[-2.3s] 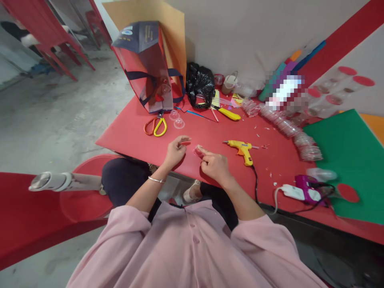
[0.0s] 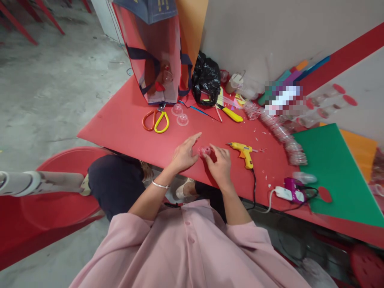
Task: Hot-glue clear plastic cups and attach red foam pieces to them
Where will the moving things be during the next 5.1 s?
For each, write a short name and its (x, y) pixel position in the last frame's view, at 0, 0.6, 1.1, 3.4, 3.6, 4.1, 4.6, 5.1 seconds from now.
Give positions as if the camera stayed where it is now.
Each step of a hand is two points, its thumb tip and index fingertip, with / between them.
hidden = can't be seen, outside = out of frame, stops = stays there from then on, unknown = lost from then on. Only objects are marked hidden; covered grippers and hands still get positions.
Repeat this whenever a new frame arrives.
left hand: (196, 156)/(201, 135) (192, 154)/(202, 141) (194, 154)/(201, 143) (198, 146)/(202, 145) (199, 146)/(201, 145) (200, 146)/(201, 145) (198, 147)/(201, 145) (196, 146)/(200, 143)
right hand: (205, 155)/(210, 146) (216, 164)/(208, 147) (217, 163)/(210, 145) (214, 153)/(218, 141) (206, 156)/(209, 144) (206, 154)/(201, 147) stops

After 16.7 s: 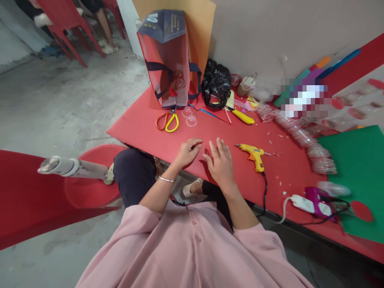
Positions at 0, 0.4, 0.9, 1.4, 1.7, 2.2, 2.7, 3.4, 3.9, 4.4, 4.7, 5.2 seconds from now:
clear plastic dome with red foam base: (210, 154) (207, 152) (208, 154) (209, 153) (210, 152) (210, 152) (210, 152) (209, 153) (214, 157) (225, 160) (219, 155) (222, 156)
left hand: (200, 146)/(204, 142) (200, 146)/(204, 143) (201, 145)/(204, 143) (200, 146)/(204, 142) (200, 146)/(204, 143) (200, 146)/(204, 143) (201, 146)/(204, 143) (200, 146)/(204, 143) (204, 147)/(205, 143) (220, 159)/(223, 155) (217, 157)/(220, 151) (219, 159)/(223, 152)
right hand: (205, 156)/(209, 143) (210, 156)/(205, 145) (209, 153)/(210, 146) (206, 156)/(211, 143) (210, 152)/(211, 143) (208, 155)/(211, 142) (213, 156)/(209, 144) (209, 155)/(208, 145) (225, 161)/(230, 146) (232, 166)/(231, 155) (232, 167)/(229, 156) (232, 166)/(227, 159)

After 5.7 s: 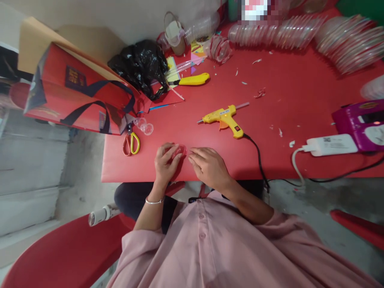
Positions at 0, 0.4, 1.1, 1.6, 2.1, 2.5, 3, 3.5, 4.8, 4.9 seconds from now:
clear plastic dome with red foam base: (181, 151) (178, 150) (178, 151) (178, 151) (179, 152) (179, 152) (182, 153) (174, 153) (169, 159) (169, 159)
left hand: (180, 155)/(177, 145) (179, 155)/(173, 143) (179, 156)/(174, 147) (178, 156)/(174, 148) (177, 158)/(176, 151) (176, 159)/(178, 153) (180, 163)/(183, 156) (178, 160)/(175, 150) (178, 160)/(168, 148) (178, 160)/(169, 148)
right hand: (191, 159)/(186, 157) (203, 154)/(199, 136) (199, 156)/(196, 141) (196, 157)/(192, 149) (194, 157)/(188, 156) (192, 158)/(189, 157) (186, 151)/(185, 144) (179, 150)/(178, 146) (174, 156)/(176, 152) (175, 156)/(177, 153)

